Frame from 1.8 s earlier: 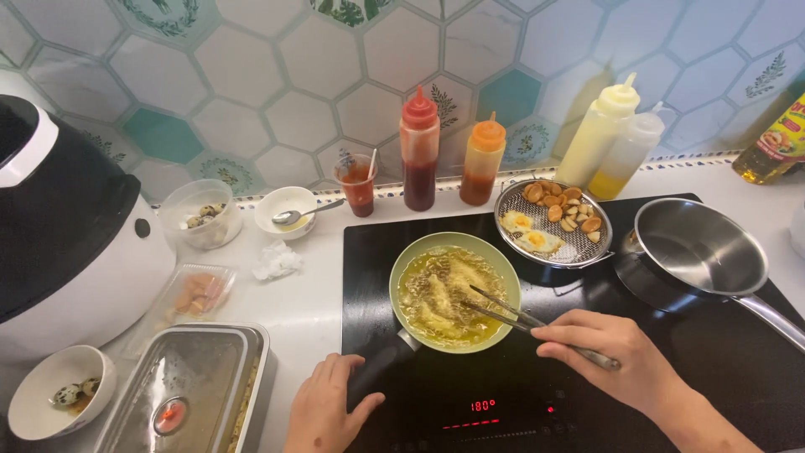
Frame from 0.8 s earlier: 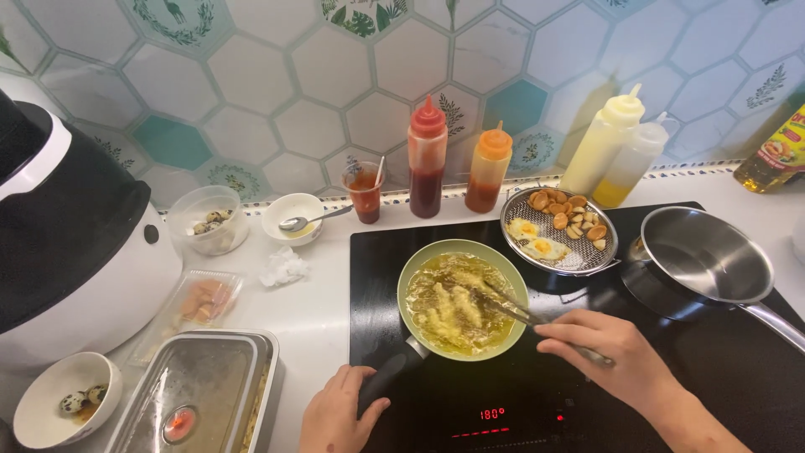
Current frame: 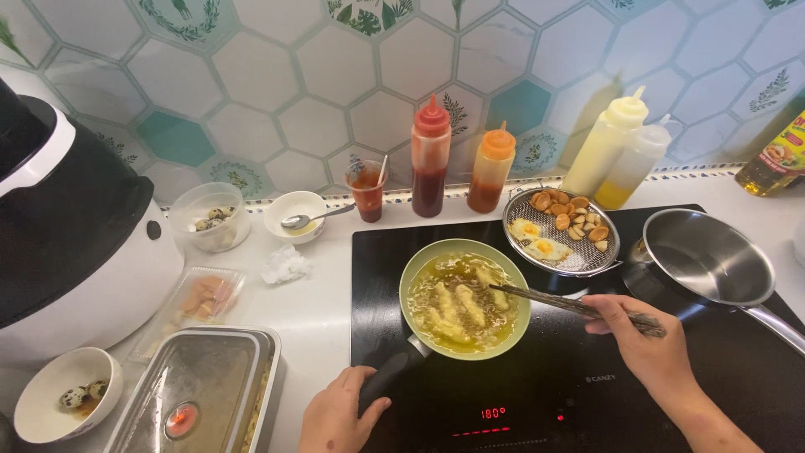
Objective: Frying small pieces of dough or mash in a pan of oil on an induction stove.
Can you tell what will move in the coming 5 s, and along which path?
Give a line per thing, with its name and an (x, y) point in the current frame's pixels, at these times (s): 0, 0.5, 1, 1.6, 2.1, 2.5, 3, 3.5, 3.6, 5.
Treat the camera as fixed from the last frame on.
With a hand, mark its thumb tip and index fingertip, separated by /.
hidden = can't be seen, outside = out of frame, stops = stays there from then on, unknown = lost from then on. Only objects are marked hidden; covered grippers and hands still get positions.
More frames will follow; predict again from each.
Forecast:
pair of dark chopsticks: (577, 307) (575, 307) (540, 329) (518, 348) (545, 318) (547, 347) (529, 333) (561, 327) (559, 332) (559, 305)
battered dough strip: (470, 305) (470, 305) (470, 305) (450, 304) (445, 309) (457, 302) stops
left hand: (384, 403)/(369, 370) (384, 404)/(369, 371) (384, 403)/(370, 370) (383, 403)/(368, 369) (383, 402)/(368, 368) (383, 403)/(370, 369) (381, 401)/(370, 369) (382, 402)/(371, 367) (382, 402)/(371, 368) (368, 394)/(361, 361)
right hand: (601, 303)/(588, 300) (616, 284)/(586, 297) (544, 356)/(535, 332) (516, 375)/(512, 356) (595, 295)/(565, 310) (572, 359)/(558, 348) (561, 328)/(541, 329) (604, 311)/(579, 320) (598, 321)/(573, 327) (563, 324)/(559, 311)

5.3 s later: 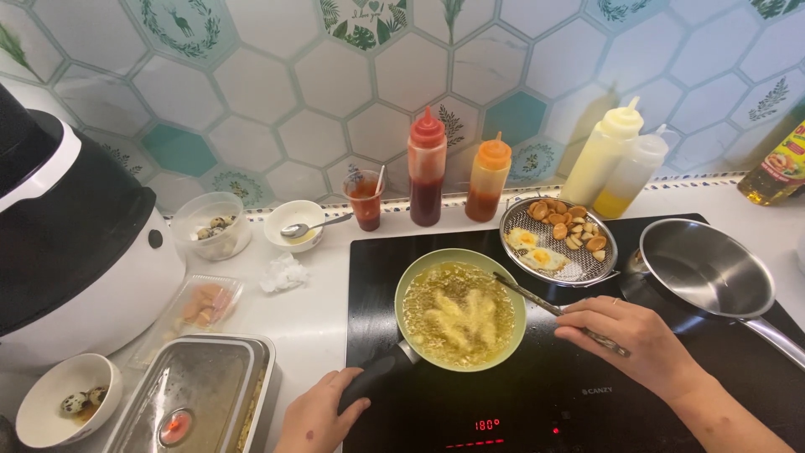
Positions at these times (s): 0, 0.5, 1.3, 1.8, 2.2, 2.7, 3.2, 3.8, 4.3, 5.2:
pair of dark chopsticks: (560, 313) (550, 305) (530, 300) (553, 299) (562, 288) (595, 248) (588, 244) (538, 231) (347, 259) (455, 237)
metal mesh strainer with fried eggs and sausage: (558, 240) (558, 240) (558, 240) (558, 240) (558, 240) (558, 248) (561, 251) (474, 247) (314, 307) (301, 325)
left hand: (365, 403)/(359, 370) (340, 364)/(337, 352) (320, 328)/(307, 310) (325, 343)/(324, 345) (342, 336)/(328, 320) (493, 235)/(489, 225) (508, 241)/(504, 247) (410, 240)/(399, 239) (255, 305)/(252, 299) (243, 311)/(237, 304)
right hand: (563, 336)/(563, 321) (561, 319)/(557, 306) (546, 303)/(540, 294) (572, 301)/(566, 295) (615, 269)/(591, 281) (659, 264)/(632, 266) (647, 253)/(623, 254) (619, 227)/(587, 234) (405, 236)/(390, 248) (508, 222)/(491, 232)

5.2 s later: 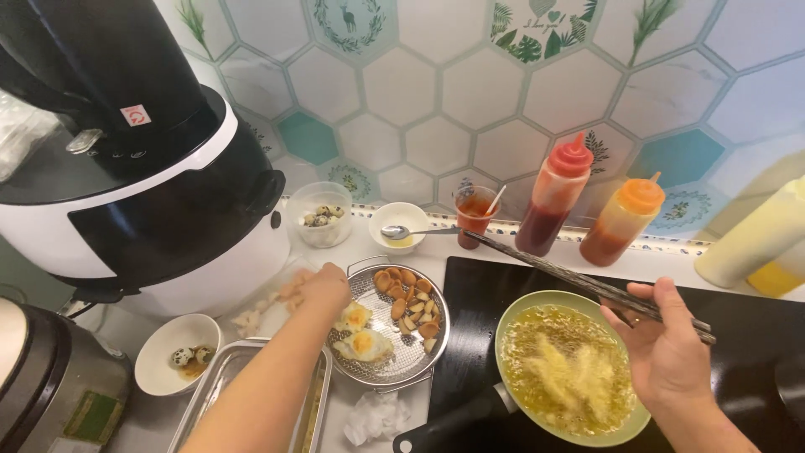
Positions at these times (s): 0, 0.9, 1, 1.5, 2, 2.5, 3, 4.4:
pair of dark chopsticks: (589, 284) (675, 413) (670, 410) (627, 373) (620, 359) (616, 357) (613, 350) (517, 351)
metal mesh strainer with fried eggs and sausage: (386, 325) (399, 308) stops
left hand: (335, 296)/(330, 287) (485, 374)/(465, 364) (482, 398)/(462, 391) (474, 410)/(452, 408) (474, 411)/(453, 412) (476, 414)/(451, 406) (474, 415)/(450, 406) (426, 340)/(421, 336)
right hand: (667, 286)/(639, 290) (707, 427)/(689, 411) (699, 430)/(683, 413) (647, 375)/(636, 369) (660, 356)/(634, 360) (649, 349)/(629, 355) (649, 341)/(630, 350) (524, 389)/(527, 373)

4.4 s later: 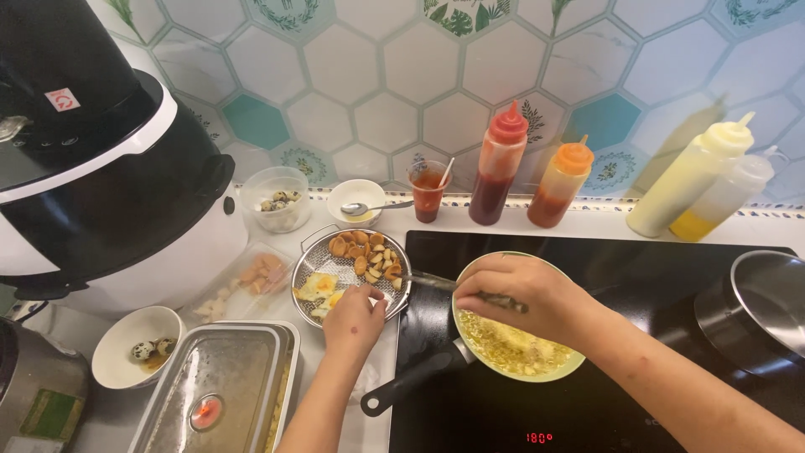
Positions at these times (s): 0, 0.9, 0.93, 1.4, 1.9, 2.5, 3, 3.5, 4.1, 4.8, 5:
pair of dark chopsticks: (453, 287) (573, 364) (574, 359) (602, 345) (580, 353) (647, 364) (602, 378) (621, 352) (619, 349) (635, 346) (656, 353)
left hand: (383, 304)/(378, 301) (429, 374)/(406, 362) (429, 374)/(406, 360) (429, 372)/(405, 362) (432, 377)/(404, 364) (437, 385)/(406, 365) (436, 386)/(407, 371) (436, 387)/(407, 366) stops
right hand: (460, 318)/(463, 305) (569, 390)/(570, 373) (574, 383)/(572, 368) (642, 342)/(618, 339) (574, 386)/(577, 366) (685, 356)/(662, 352) (599, 391)/(598, 375) (691, 345)/(652, 353) (637, 355)/(626, 342) (696, 338)/(656, 345) (711, 345)/(676, 347)

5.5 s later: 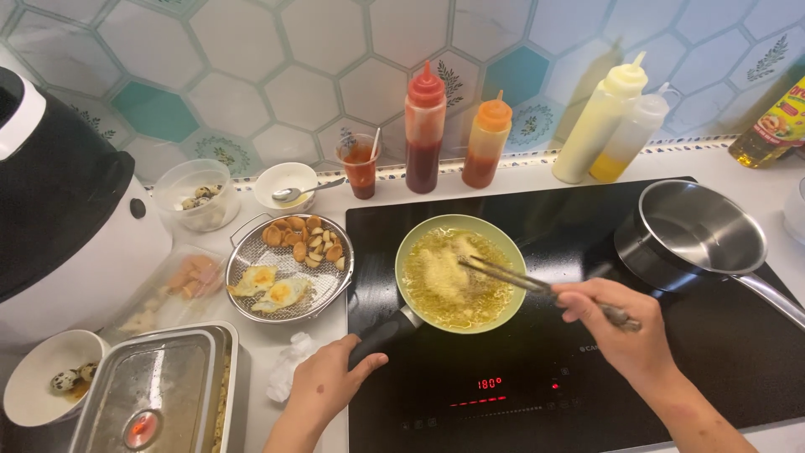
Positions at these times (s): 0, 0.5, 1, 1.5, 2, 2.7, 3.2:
pair of dark chopsticks: (550, 292) (516, 328) (524, 302) (492, 293) (539, 280) (541, 289) (547, 295)
battered dough strip: (436, 272) (436, 272) (425, 292) stops
right hand: (574, 292)/(563, 284) (518, 352)/(514, 331) (562, 286)/(534, 293) (486, 316)/(489, 306) (575, 263)/(552, 274) (584, 270)/(559, 283) (573, 295)/(557, 290)

